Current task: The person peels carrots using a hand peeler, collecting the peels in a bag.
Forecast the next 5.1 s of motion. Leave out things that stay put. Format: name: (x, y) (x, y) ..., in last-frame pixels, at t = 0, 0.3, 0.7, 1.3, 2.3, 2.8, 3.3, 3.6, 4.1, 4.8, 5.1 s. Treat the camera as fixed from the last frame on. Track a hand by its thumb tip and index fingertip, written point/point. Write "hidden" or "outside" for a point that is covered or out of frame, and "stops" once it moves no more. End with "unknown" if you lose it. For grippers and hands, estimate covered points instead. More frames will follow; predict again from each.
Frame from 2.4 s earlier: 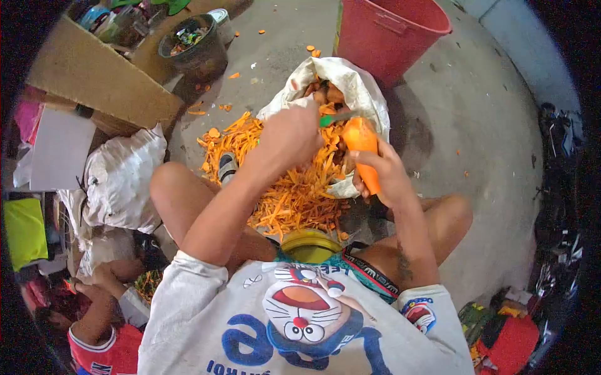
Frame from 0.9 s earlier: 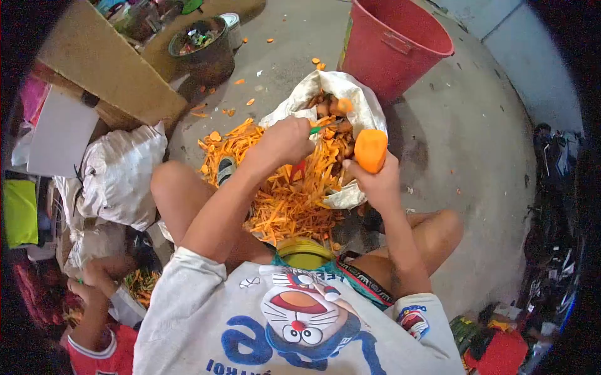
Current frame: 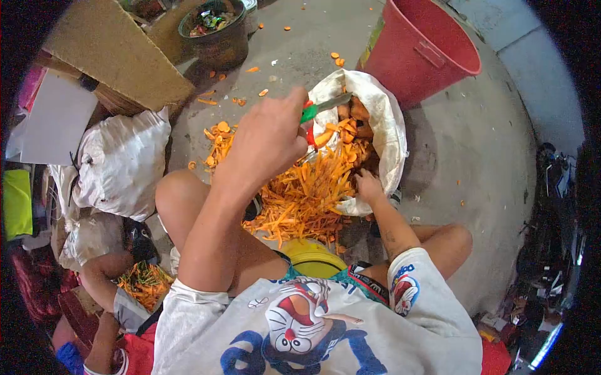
green-handled knife: (319, 108) (320, 104) (322, 87) (344, 103) (370, 141) (339, 110) (303, 94) (326, 106) (310, 99) (306, 96) (325, 107)
red hand peeler: (311, 131) (313, 128) (342, 116) (380, 136) (405, 177) (382, 136) (353, 107) (372, 130) (359, 112) (357, 112) (374, 133)
medium tapered carrot: hidden hidden (387, 149) (406, 184) (421, 187) (417, 190) (414, 180) (414, 189) (416, 181) (414, 191) (417, 194)
left hand: (303, 124)/(296, 110) (306, 119)/(300, 105) (341, 108)/(327, 93) (377, 121)/(372, 117) (399, 141)/(390, 132) (381, 123)/(372, 121) (355, 101)/(346, 101) (372, 116)/(362, 115) (369, 113)/(357, 107) (362, 105)/(352, 103) (376, 122)/(366, 113)
right hand: (361, 189)/(357, 172) (366, 188)/(363, 171) (393, 142)/(383, 138) (418, 166)/(396, 156) (432, 172)/(406, 157) (431, 174)/(407, 159) (431, 174)/(406, 159) (434, 173)/(406, 162) (435, 176)/(410, 159) (437, 183)/(408, 163) (437, 185)/(406, 161)

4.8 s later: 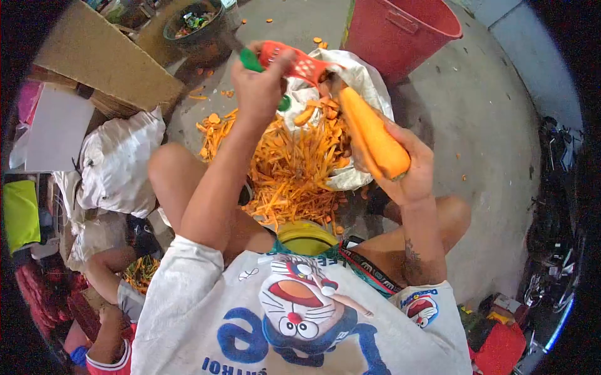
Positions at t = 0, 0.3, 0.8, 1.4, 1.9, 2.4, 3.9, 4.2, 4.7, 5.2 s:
green-handled knife: (248, 58) (265, 64) (250, 60) (276, 76) (240, 55) (323, 110) (353, 126) (318, 90) (270, 66) (260, 66)
red hand peeler: (300, 65) (318, 80) (303, 67) (333, 95) (292, 60) (313, 150) hidden (303, 139) (273, 93) (261, 89)
medium tapered carrot: (375, 134) (377, 136) (380, 127) (382, 133) (373, 131) (378, 136) (372, 129) (378, 118) hidden hidden
left hand: (302, 56)/(294, 58) (316, 68)/(307, 63) (309, 60)/(300, 61) (325, 79)/(315, 74) (286, 49)/(280, 50) (322, 123)/(318, 116) (328, 132)/(323, 119) (304, 107)/(296, 98) (265, 83)/(258, 71) (256, 81)/(248, 69)
right hand: (398, 121)/(363, 105) (397, 122)/(361, 104) (400, 119)/(365, 107) (401, 121)/(371, 110) (398, 118)/(364, 112) (398, 120)/(374, 112) (357, 139)/(370, 130) (362, 114)/(366, 113) (367, 92)/(363, 98) (319, 150)/(325, 142)

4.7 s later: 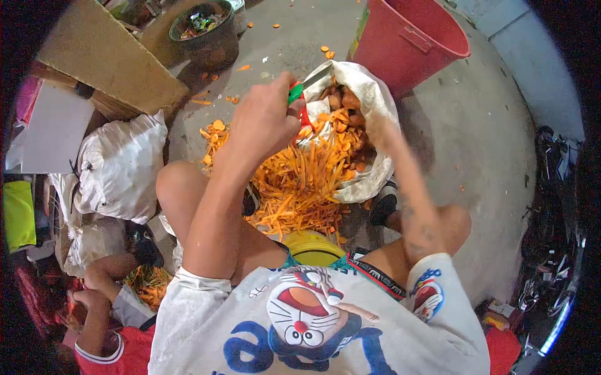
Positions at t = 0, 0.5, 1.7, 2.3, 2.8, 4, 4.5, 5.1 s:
green-handled knife: (302, 87) (294, 87) (296, 94) (308, 74) (350, 104) (354, 124) (359, 136) (279, 77)
red hand peeler: (304, 116) (294, 112) (293, 119) (347, 106) (383, 143) (387, 153) (400, 172) (325, 85)
long tapered carrot: hidden hidden hidden (402, 129) (399, 161) (405, 159) (410, 167) (400, 169)
left hand: (297, 106)/(289, 91) (290, 103)/(280, 89) (285, 106)/(276, 94) (344, 93)/(329, 87) (378, 117)/(370, 107) (386, 137)/(378, 125) (395, 145)/(385, 131) (326, 77)/(318, 78)
right hand: (381, 111)/(376, 115) (329, 164)/(335, 156) (343, 151)/(345, 157) (414, 121)/(397, 114) (407, 141)/(384, 129) (419, 152)/(395, 139) (424, 160)/(399, 145) (421, 166)/(393, 152)

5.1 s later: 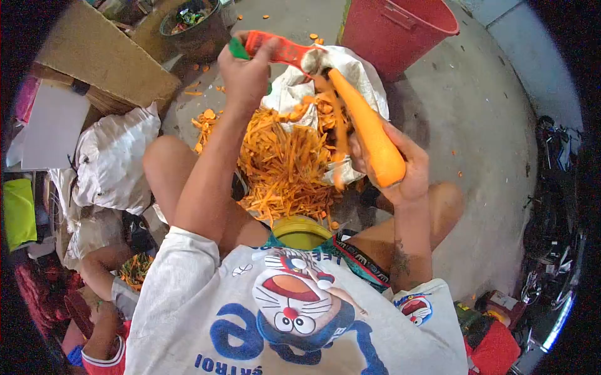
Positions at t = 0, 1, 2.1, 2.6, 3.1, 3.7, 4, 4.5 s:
green-handled knife: (238, 49) (269, 62) (253, 50) (243, 50) (233, 50) (290, 82) (230, 48) (249, 50)
red hand peeler: (284, 52) (319, 84) (301, 61) (289, 52) (280, 48) (338, 103) (280, 47) (303, 57)
long tapered carrot: (369, 130) (368, 133) (373, 135) (371, 129) (373, 122) (380, 121) (372, 129) (373, 124)
left hand: (283, 44)/(277, 46) (316, 69)/(309, 66) (310, 62)/(295, 53) (294, 50)/(280, 48) (289, 48)/(275, 46) (339, 91)/(326, 78) (284, 45)/(272, 43) (309, 59)/(294, 52)

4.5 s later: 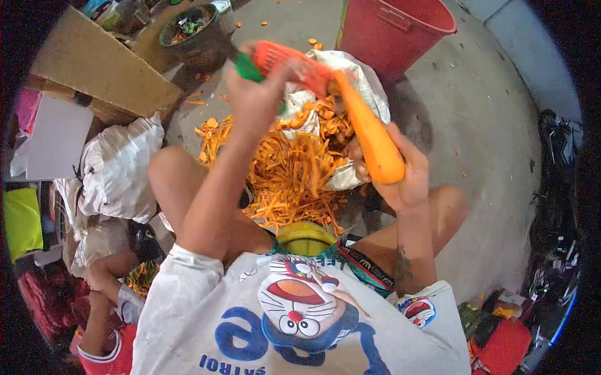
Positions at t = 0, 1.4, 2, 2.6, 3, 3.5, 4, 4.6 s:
green-handled knife: (244, 64) (342, 124) (331, 110) (325, 115) (267, 82) (232, 75) (240, 71) (243, 69)
red hand peeler: (298, 67) hidden hidden hidden (268, 123) (239, 99) (245, 93) (246, 91)
long tapered carrot: (371, 131) (370, 142) (365, 144) (362, 149) (419, 2) hidden hidden hidden
left hand: (304, 70)/(288, 63) (320, 135)/(317, 119) (317, 122)/(314, 108) (303, 130)/(301, 123) (259, 101)/(257, 90) (232, 88)/(225, 78) (236, 82)/(231, 72) (238, 81)/(233, 70)
right hand: (393, 131)/(360, 125) (361, 136)/(360, 130) (374, 124)/(362, 124) (361, 151)/(357, 143) outside (290, 148)/(304, 142) (336, 136)/(330, 143) (350, 129)/(353, 131)

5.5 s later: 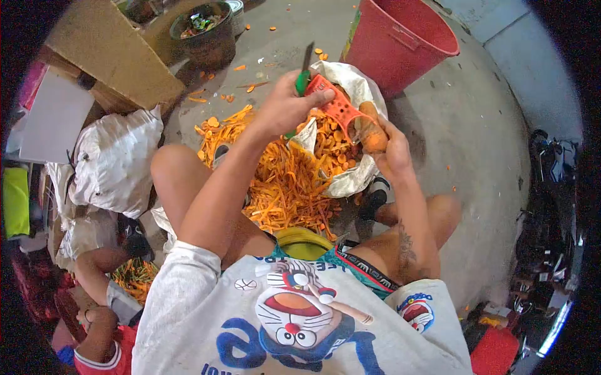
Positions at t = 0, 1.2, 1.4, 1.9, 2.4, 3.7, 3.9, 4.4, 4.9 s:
green-handled knife: (304, 75) (284, 74) (325, 102) (273, 72) (326, 116) (276, 70) (310, 91) (295, 83) (330, 116)
red hand peeler: (335, 105) (320, 92) (354, 129) (313, 90) (355, 135) (317, 88) (343, 112) (334, 101) (365, 142)
short stubby carrot: (372, 128) (374, 145) (376, 147) (373, 148) (374, 141) (381, 155) (383, 144) (380, 142) (385, 150)
left hand: (338, 94)/(331, 93) (323, 89)/(320, 90) (345, 106)/(339, 102) (313, 87)/(310, 88) (350, 119)/(344, 111) (320, 85)/(314, 83) (334, 95)/(328, 93) (333, 97)/(328, 94) (352, 119)/(348, 114)
right hand: (382, 118)/(365, 113) (386, 137)/(366, 126) (387, 137)/(365, 129) (387, 137)/(364, 125) (388, 134)/(366, 123) (392, 141)/(369, 131) (395, 134)/(375, 123) (392, 138)/(369, 127) (395, 143)/(372, 132)

